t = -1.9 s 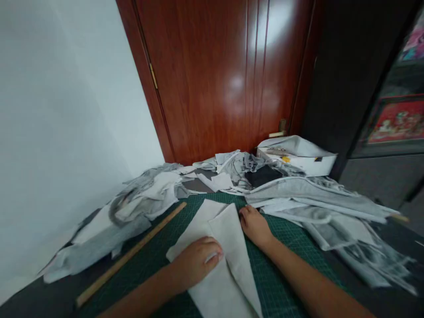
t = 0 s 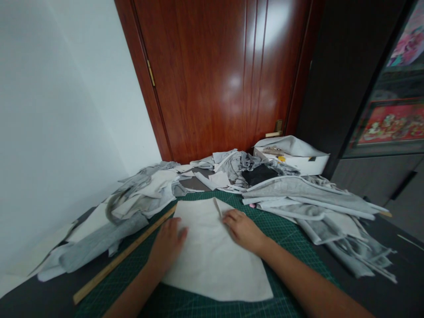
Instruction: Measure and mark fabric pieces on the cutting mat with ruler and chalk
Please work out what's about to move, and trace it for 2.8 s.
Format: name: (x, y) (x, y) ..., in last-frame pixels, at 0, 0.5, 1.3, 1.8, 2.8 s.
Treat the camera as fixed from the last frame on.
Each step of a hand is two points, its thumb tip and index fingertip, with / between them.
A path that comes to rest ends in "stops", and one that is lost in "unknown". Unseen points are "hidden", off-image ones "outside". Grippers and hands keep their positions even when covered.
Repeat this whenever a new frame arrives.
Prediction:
white fabric piece: (212, 249) (209, 246) (208, 245) (207, 256) (204, 259)
left hand: (184, 229)/(183, 222) (176, 236)/(178, 237) (165, 252)/(164, 245) (200, 311)/(211, 283) (149, 236)/(149, 237)
right hand: (231, 228)/(222, 224) (227, 230)/(219, 225) (226, 227)/(223, 216) (221, 235)/(222, 222) (262, 205)/(259, 204)

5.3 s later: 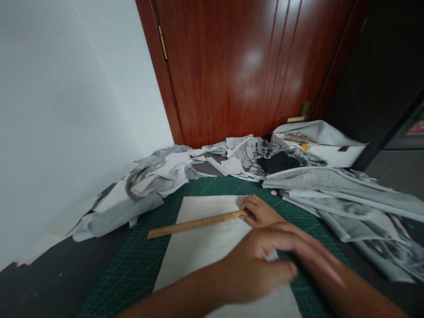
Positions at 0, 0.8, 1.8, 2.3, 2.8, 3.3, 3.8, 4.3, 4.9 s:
wooden ruler: (201, 223) (216, 206) (218, 206) stops
left hand: (275, 254)/(295, 262) (227, 219)/(232, 206) (232, 223)/(231, 215) (232, 222)/(231, 214) (231, 222)/(230, 214) (231, 221)/(230, 214) (228, 218)/(228, 204) stops
right hand: (243, 217)/(242, 213) (258, 199)/(259, 198) (272, 195)/(269, 192) (272, 195)/(267, 191) (270, 196)/(261, 194) (270, 199)/(259, 196) (270, 200)/(258, 199) (270, 200)/(258, 199) (267, 197)/(259, 196)

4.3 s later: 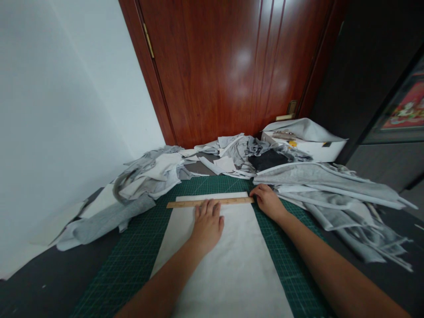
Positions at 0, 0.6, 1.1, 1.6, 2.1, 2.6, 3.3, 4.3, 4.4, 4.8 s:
left hand: (221, 217)/(221, 205) (221, 217)/(221, 205) (222, 216)/(221, 205) (222, 217)/(221, 205) (222, 217)/(221, 206) (222, 217)/(222, 205) (220, 217)/(217, 205) (213, 220)/(209, 208) stops
right hand: (261, 197)/(249, 196) (258, 194)/(251, 194) (257, 194)/(254, 194) (257, 192)/(253, 193) (257, 191)/(253, 193) (257, 191)/(252, 192) (256, 191)/(251, 192) (190, 195)/(188, 196) (185, 197)/(183, 198) (183, 195)/(181, 196)

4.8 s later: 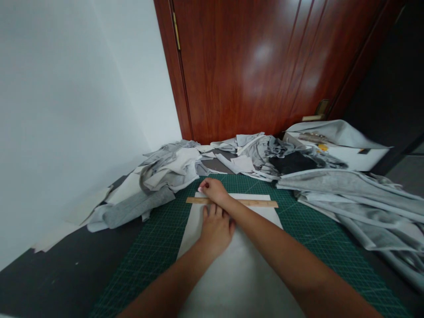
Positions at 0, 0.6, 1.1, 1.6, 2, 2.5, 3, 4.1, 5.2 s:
pink tailor's chalk: (201, 189) (199, 193) (196, 195) (197, 195) (203, 194) (211, 195) (222, 194) (275, 196) hidden
right hand: (201, 190)/(199, 190) (201, 193)/(199, 193) (195, 195)/(194, 194) (196, 195)/(196, 195) (203, 195)/(201, 195) (214, 195)/(210, 195) (225, 195)/(221, 196) (279, 196)/(277, 200) (286, 196)/(282, 192)

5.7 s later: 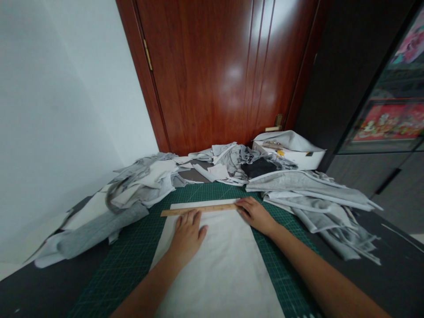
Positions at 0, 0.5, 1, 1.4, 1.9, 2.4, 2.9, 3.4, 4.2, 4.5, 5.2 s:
white fabric piece: (212, 254) (212, 254) (212, 254) (212, 254) (212, 238) (212, 229) stops
wooden ruler: (205, 208) (205, 210) (205, 212) (207, 213) (208, 205) (208, 198) (206, 197) (208, 192) (208, 245) (209, 254) (210, 261)
left hand: (204, 226)/(202, 213) (204, 225)/(201, 211) (203, 224)/(200, 210) (183, 211)/(183, 202) (178, 195)/(181, 199) (204, 231)/(209, 218) (210, 245)/(215, 229) (210, 244)/(215, 230) (191, 238)/(192, 236) (188, 240)/(191, 238) (192, 251)/(195, 251)
right hand: (239, 210)/(234, 206) (240, 211)/(234, 207) (239, 216)/(235, 213) (242, 208)/(238, 208) (242, 189)/(239, 191) (226, 202)/(224, 196) (226, 198)/(222, 198) (229, 193)/(223, 191) (240, 241)/(237, 242) (241, 247)/(238, 248) (243, 262)/(236, 256)

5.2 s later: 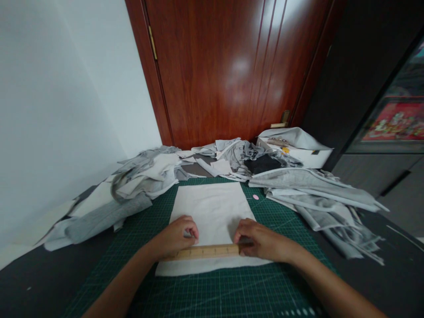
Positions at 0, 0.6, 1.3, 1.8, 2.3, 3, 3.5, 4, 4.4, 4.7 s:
white fabric piece: (213, 222) (213, 222) (213, 222) (213, 222) (213, 222) (211, 222) (210, 212) stops
wooden ruler: (211, 252) (211, 254) (210, 254) (210, 255) (211, 254) (211, 254) (211, 254) (211, 254) (211, 237) (210, 238)
left hand: (194, 242)/(196, 242) (195, 246)/(193, 248) (194, 250)/(192, 250) (193, 250)/(191, 249) (192, 234)/(191, 237) (174, 214)/(176, 217) (177, 207)/(180, 202) (200, 223)/(203, 226) (215, 262)/(219, 243) (211, 258)/(218, 242)
right hand: (243, 255)/(237, 248) (243, 260)/(233, 250) (243, 259)/(233, 249) (241, 250)/(234, 246) (243, 226)/(239, 224) (248, 213)/(245, 215) (250, 197)/(248, 195) (256, 196)/(253, 194) (257, 195)/(256, 196) (256, 195)/(255, 197)

